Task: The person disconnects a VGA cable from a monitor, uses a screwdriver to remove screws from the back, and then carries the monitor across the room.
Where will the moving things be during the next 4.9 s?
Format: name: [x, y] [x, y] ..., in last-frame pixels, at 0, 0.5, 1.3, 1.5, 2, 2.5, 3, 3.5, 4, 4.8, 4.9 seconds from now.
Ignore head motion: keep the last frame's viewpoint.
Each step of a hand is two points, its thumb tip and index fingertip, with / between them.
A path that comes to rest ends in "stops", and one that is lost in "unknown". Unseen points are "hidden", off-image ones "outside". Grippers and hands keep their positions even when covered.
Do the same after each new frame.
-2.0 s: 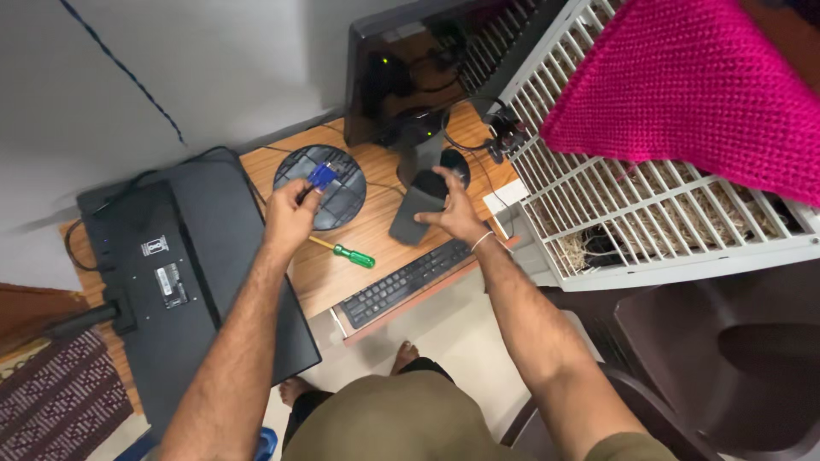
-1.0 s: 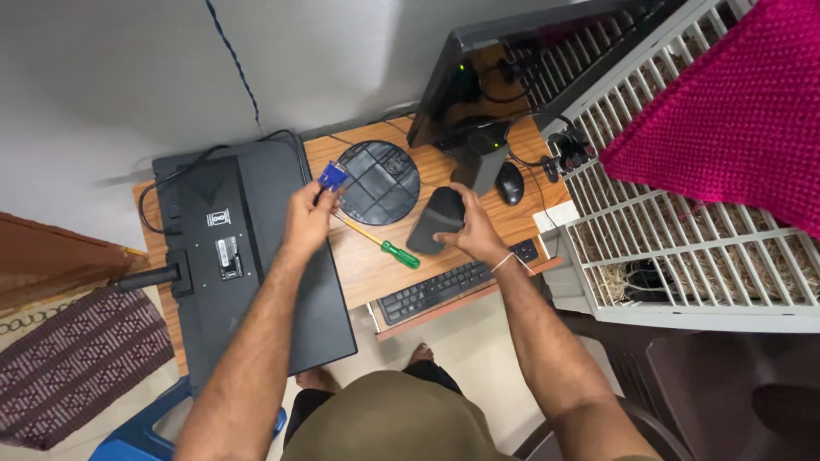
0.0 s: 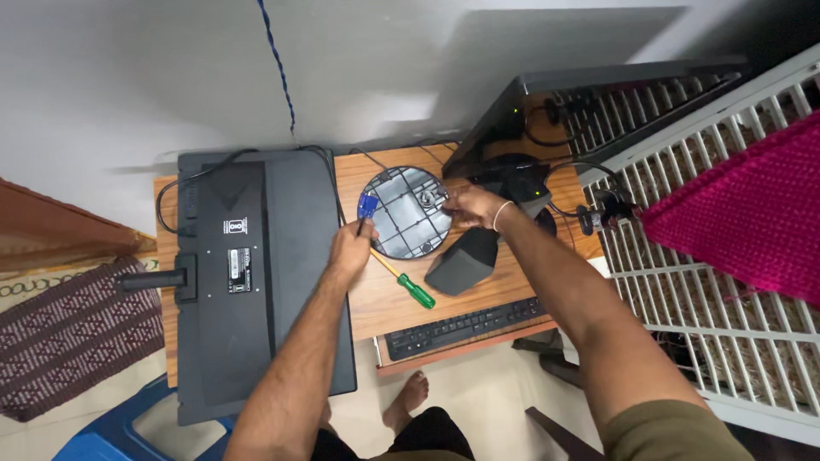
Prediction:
VGA cable with blue plug: [366, 206] [344, 204] [355, 189] [350, 191] [362, 194] [388, 199] [388, 218] [369, 213] [383, 232] [372, 229] [369, 228]
round black monitor base: [405, 213] [413, 187] outside hidden hidden hidden hidden hidden hidden hidden hidden
plain black speaker: [463, 261] [463, 261] [463, 261] [463, 261] [463, 261] [463, 261] [444, 254] [388, 221] [383, 209] stops
black speaker with green light: [527, 190] [527, 190] [527, 190] [527, 190] [527, 190] [527, 190] [527, 190] [527, 190] [516, 216] [429, 195] [414, 190]
left hand: [368, 219]/[371, 229] [349, 216]/[358, 220] [350, 200]/[353, 213] [345, 203]/[350, 215] [357, 206]/[361, 216] [383, 213]/[380, 224] [383, 227]/[373, 239] [370, 220]/[357, 233] [383, 241]/[380, 245] [370, 238]/[374, 240] [368, 237]/[372, 240]
right hand: [441, 204]/[442, 204] [455, 198]/[464, 176] outside outside outside [595, 269]/[604, 239] [442, 271]/[455, 212] [381, 226]/[395, 172] [514, 213]/[562, 195] [410, 212]/[450, 188] [394, 206]/[435, 185]

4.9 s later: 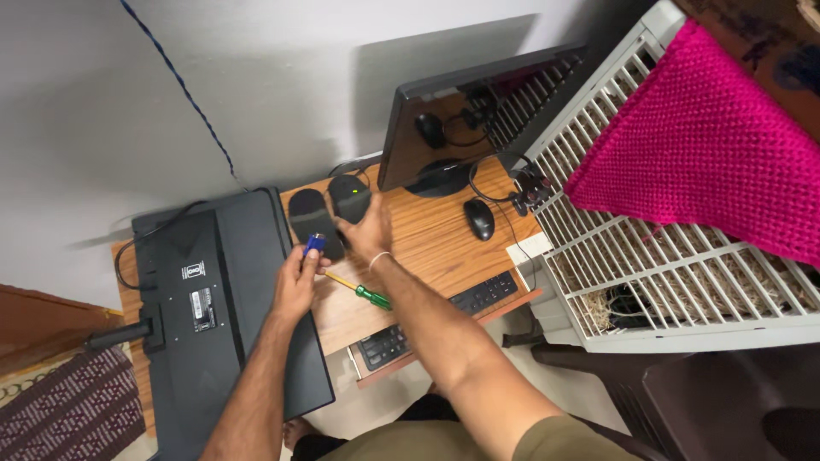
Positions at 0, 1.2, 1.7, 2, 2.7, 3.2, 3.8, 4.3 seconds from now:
VGA cable with blue plug: [315, 243] [334, 247] [335, 254] [333, 252] [327, 246] [328, 246] [347, 243] [374, 247]
black computer mouse: [479, 218] [480, 217] [507, 224] [514, 214] [511, 218] [508, 222] [508, 222] hidden
black monitor with round stand: [474, 122] [474, 122] [474, 122] [474, 122] [463, 119] [465, 123] [476, 131] [486, 157]
left hand: [315, 251]/[321, 255] [336, 253]/[338, 258] [335, 260]/[336, 261] [335, 258]/[336, 258] [325, 253]/[331, 256] [327, 251]/[332, 253] [347, 252]/[344, 252] [373, 254]/[369, 251]
right hand: [336, 221]/[369, 195] [477, 234]/[493, 215] [502, 242]/[521, 213] [494, 225]/[500, 219] [446, 57]/[486, 41] [468, 98]/[490, 25] [476, 113]/[509, 86] [510, 154]/[532, 120]

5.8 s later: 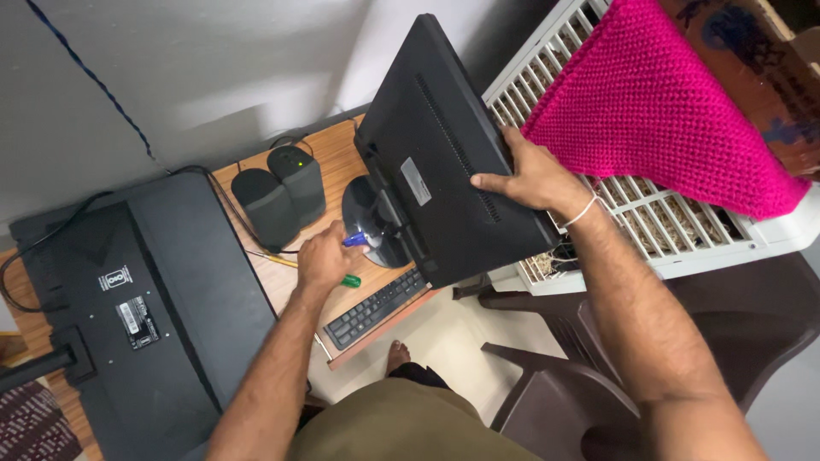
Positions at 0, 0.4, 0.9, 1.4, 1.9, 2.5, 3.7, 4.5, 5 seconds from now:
VGA cable with blue plug: [355, 239] [355, 226] [344, 247] [341, 250] stops
left hand: [361, 247]/[342, 239] [360, 231]/[345, 229] [338, 257]/[331, 250] [328, 260]/[322, 251] [324, 260]/[319, 247] [278, 261]/[270, 251] [15, 275]/outside [53, 312]/[44, 296] [51, 314]/[45, 299]
right hand: [476, 182]/[500, 129] [464, 156]/[510, 135] [455, 164]/[506, 131] [460, 162]/[502, 107] [466, 150]/[507, 94] [510, 145]/[536, 110] [286, 354]/[302, 349] [217, 365]/[238, 332] [57, 340]/[110, 276]

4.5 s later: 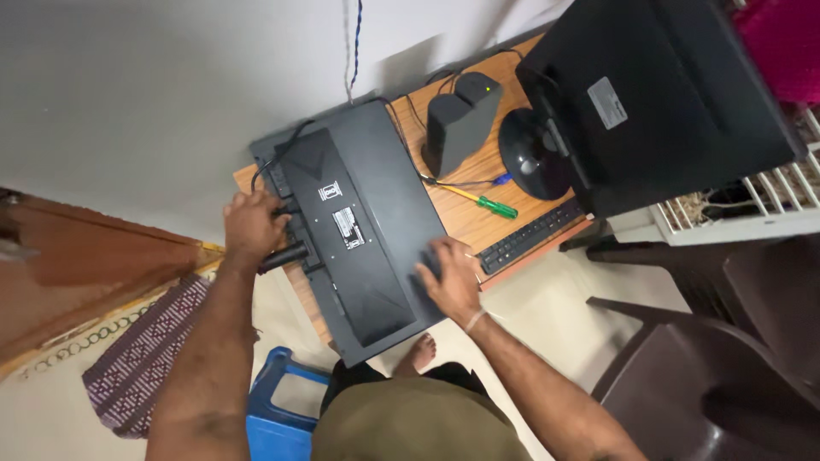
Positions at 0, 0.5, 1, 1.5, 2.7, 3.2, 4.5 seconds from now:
black power cable: [258, 173] [257, 175] [257, 174] [254, 177] [252, 183] [195, 189] hidden
left hand: [288, 218]/[282, 204] [287, 219]/[282, 207] [286, 220]/[280, 210] [286, 220]/[280, 211] [283, 226]/[278, 217] [214, 227]/[209, 218] outside
right hand: [418, 268]/[433, 243] [303, 236]/[337, 188] [305, 234]/[341, 188] [305, 234]/[338, 188] [307, 237]/[339, 193] [309, 229]/[342, 186] [430, 280]/[447, 250]

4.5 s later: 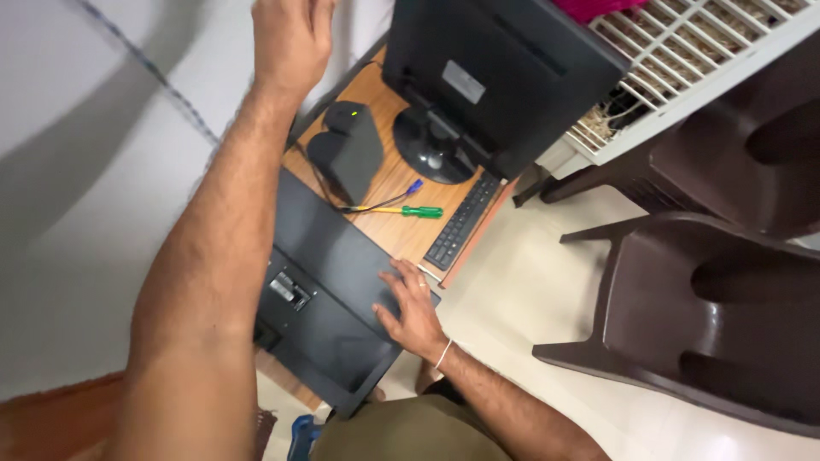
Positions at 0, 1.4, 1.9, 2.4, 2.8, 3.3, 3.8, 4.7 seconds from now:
dark gray monitor without base: [320, 288] [320, 288] [310, 280] [311, 286] [319, 312] [316, 313] [319, 314] [470, 281]
left hand: [344, 2]/outside [168, 296]/[168, 297] [242, 338]/[225, 343] [270, 346]/[251, 345] [284, 372]/[272, 385] [263, 358]/[259, 365] [271, 369]/[263, 362] [433, 407]/[408, 355]
right hand: [378, 309]/[382, 275] [430, 275]/[434, 267] [403, 268]/[420, 273] [403, 269]/[420, 277] [410, 280]/[428, 287] [407, 279]/[427, 288] [415, 280]/[435, 289] [630, 323]/[634, 336]

